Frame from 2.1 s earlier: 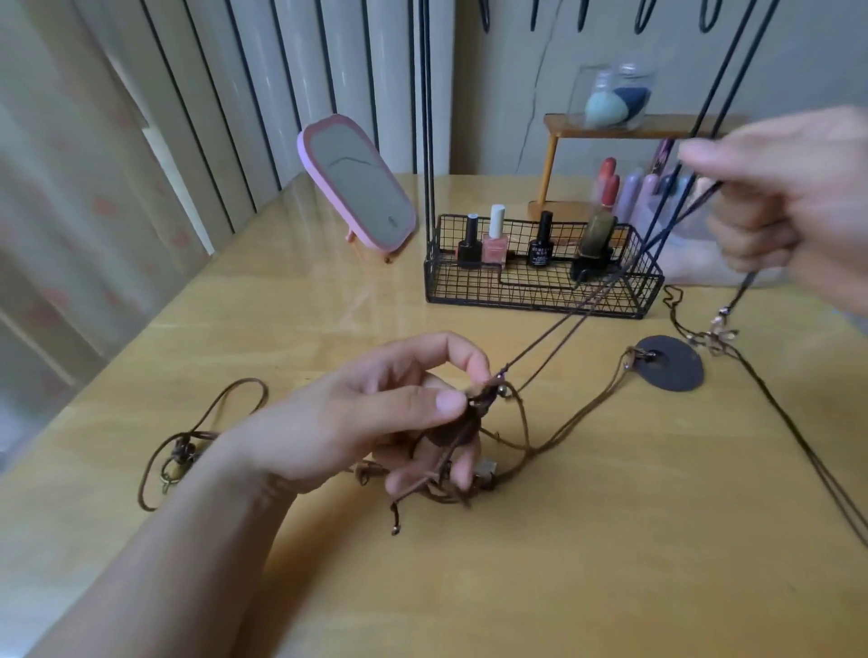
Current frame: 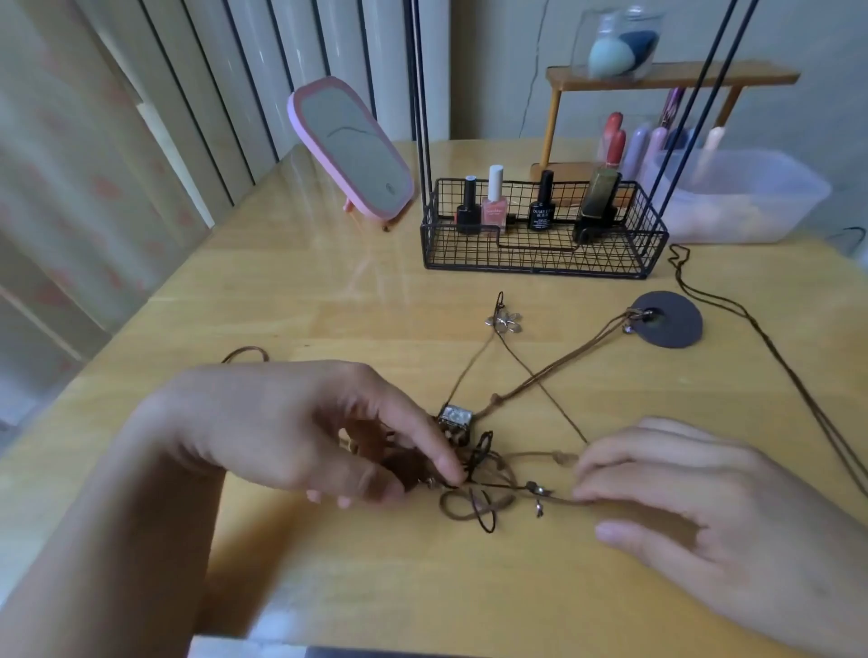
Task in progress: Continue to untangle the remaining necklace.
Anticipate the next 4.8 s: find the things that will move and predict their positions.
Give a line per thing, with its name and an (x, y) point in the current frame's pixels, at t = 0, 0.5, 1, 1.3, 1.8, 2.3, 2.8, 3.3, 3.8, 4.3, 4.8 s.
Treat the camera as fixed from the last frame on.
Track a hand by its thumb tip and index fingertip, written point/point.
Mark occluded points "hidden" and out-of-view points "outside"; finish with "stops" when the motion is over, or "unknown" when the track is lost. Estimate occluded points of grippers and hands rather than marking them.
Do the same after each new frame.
tangled bunch of cord necklaces: (468, 468) (454, 509) (447, 530) (449, 526) (469, 509) (499, 507) (520, 501) (467, 494) (491, 493) (493, 481) (481, 488)
black cord necklace with square silver pendant: (457, 423) (455, 426) (453, 430) (452, 423) (592, 364) (547, 372) (529, 424) (522, 435) (545, 401) (563, 398) (522, 405)

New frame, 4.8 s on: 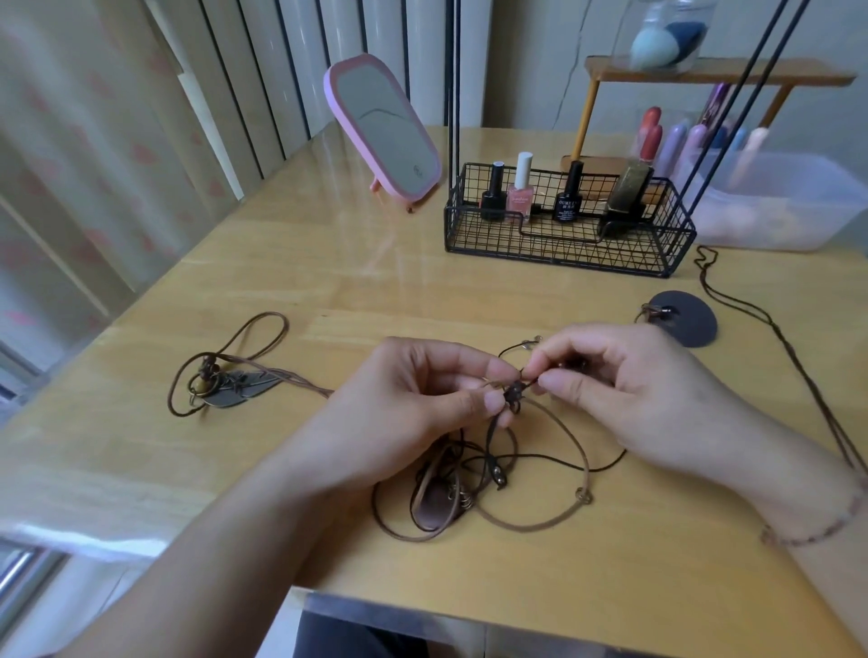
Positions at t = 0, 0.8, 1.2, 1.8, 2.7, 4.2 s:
tangled bunch of cord necklaces: (481, 461) (471, 447) (473, 451) (473, 451) (483, 448) (490, 437)
black cord necklace with square silver pendant: (529, 384) (539, 396) (535, 385) (601, 390) (566, 410) (509, 361)
left hand: (508, 401)/(518, 386) (487, 383)/(506, 366) (493, 386)/(508, 372) (480, 381)/(497, 382) (492, 379)/(498, 380) (490, 364)/(484, 344)
right hand: (535, 380)/(524, 384) (524, 404)/(508, 384) (555, 393)/(568, 432) (621, 355)/(606, 399) (531, 356)/(521, 376) (494, 282)/(522, 328)

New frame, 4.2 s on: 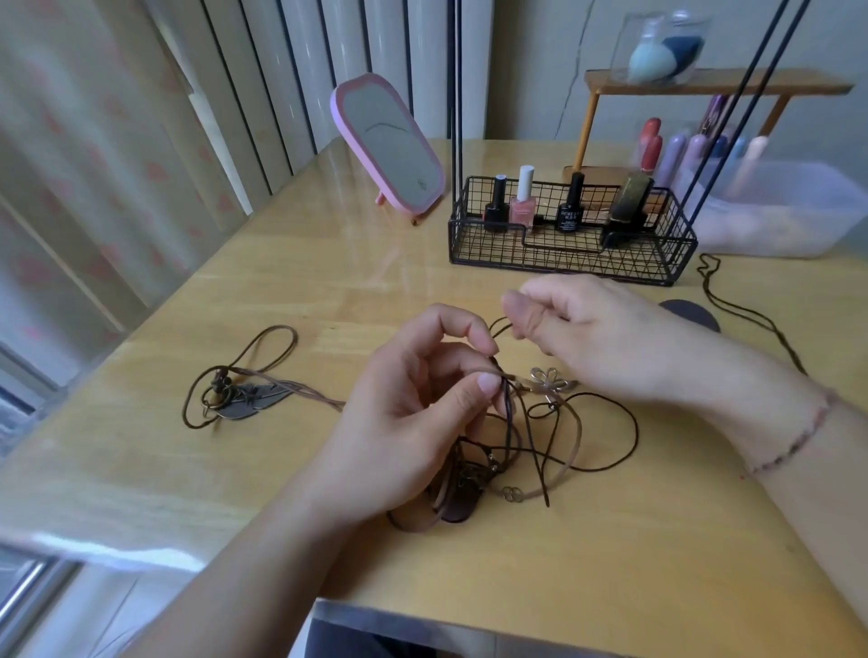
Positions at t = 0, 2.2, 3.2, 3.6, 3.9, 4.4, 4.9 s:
tangled bunch of cord necklaces: (495, 448) hidden (567, 455) (567, 455) (567, 455) (482, 459) (416, 456)
black cord necklace with square silver pendant: (513, 373) hidden outside outside (848, 380) (848, 338) (848, 338)

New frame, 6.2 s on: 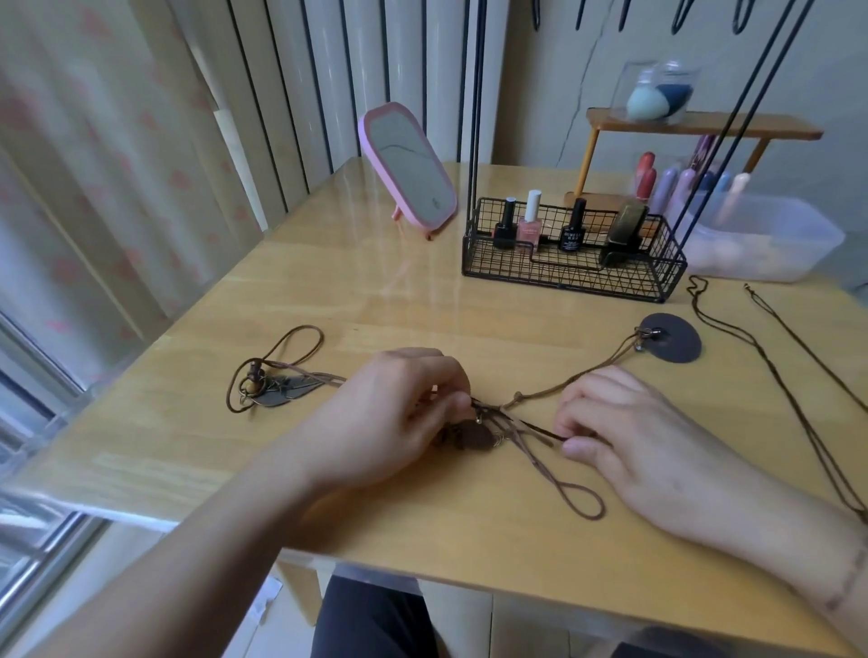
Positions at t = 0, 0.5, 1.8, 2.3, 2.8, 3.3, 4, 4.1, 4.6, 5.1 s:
tangled bunch of cord necklaces: (481, 421) (474, 410) (436, 416) (440, 423) (447, 417) (465, 416) (484, 415) (489, 413) (456, 443) (480, 384)
left hand: (464, 395)/(465, 406) (463, 374)/(474, 396) (425, 339)/(427, 360) (450, 340)/(437, 368) (446, 347)/(448, 359) (459, 406)/(480, 380) (488, 386)/(497, 381) (502, 387)/(505, 385) (511, 388)/(505, 379) (483, 280)/(478, 280)
right hand: (559, 442)/(564, 447) (524, 402)/(533, 419) (483, 446)/(479, 438) (469, 401)/(488, 391) (490, 375)/(484, 405) (502, 369)/(497, 390) (516, 374)/(516, 383) (517, 370)/(519, 381) (522, 369)/(526, 382) (560, 373)/(571, 411)

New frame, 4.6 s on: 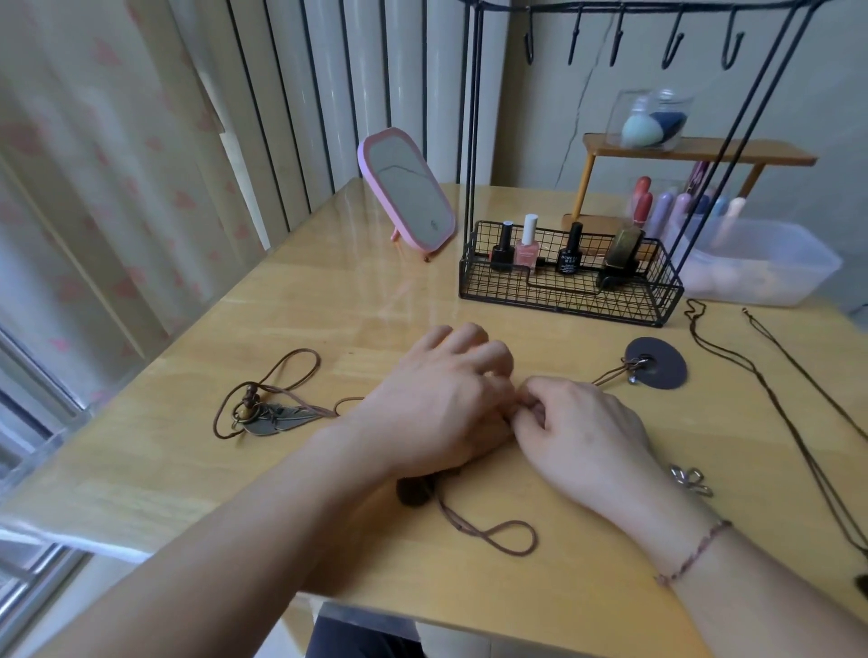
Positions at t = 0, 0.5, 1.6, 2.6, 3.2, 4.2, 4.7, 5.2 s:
tangled bunch of cord necklaces: (448, 478) (467, 422) (454, 430) (445, 419) (449, 414) (460, 430) (450, 422) (416, 420)
left hand: (506, 417)/(500, 407) (475, 312)/(470, 311) (499, 377)/(506, 362) (438, 354)/(453, 348) (438, 345)/(451, 344) (442, 400)/(455, 365) (420, 359)/(443, 357) (428, 378)/(461, 374)
right hand: (517, 397)/(521, 409) (555, 401)/(567, 440) (764, 240)/(687, 304) (452, 415)/(456, 394) (487, 390)/(490, 413) (600, 431)/(594, 400) (693, 510)/(704, 530) (775, 426)/(767, 430)

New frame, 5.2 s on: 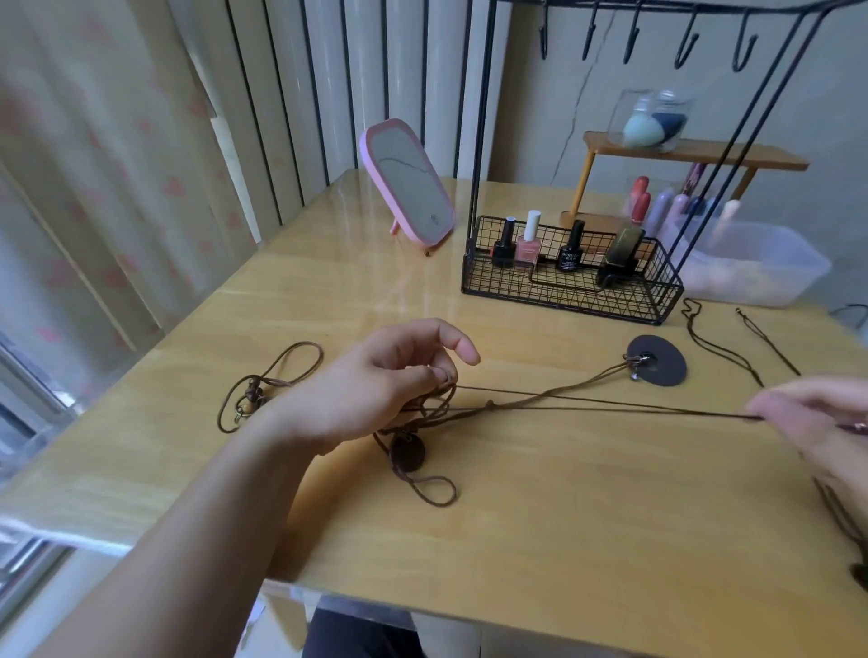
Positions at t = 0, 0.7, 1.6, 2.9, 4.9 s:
tangled bunch of cord necklaces: (427, 414) (422, 416) (417, 409) (403, 399) hidden
left hand: (441, 372)/(473, 368) (433, 360)/(459, 351) (420, 343)/(441, 324) (391, 317)/(419, 330) unknown
right hand: (781, 421)/(771, 425) (594, 432)/(578, 424) (491, 418)/(508, 425) (459, 377)/(456, 358) unknown

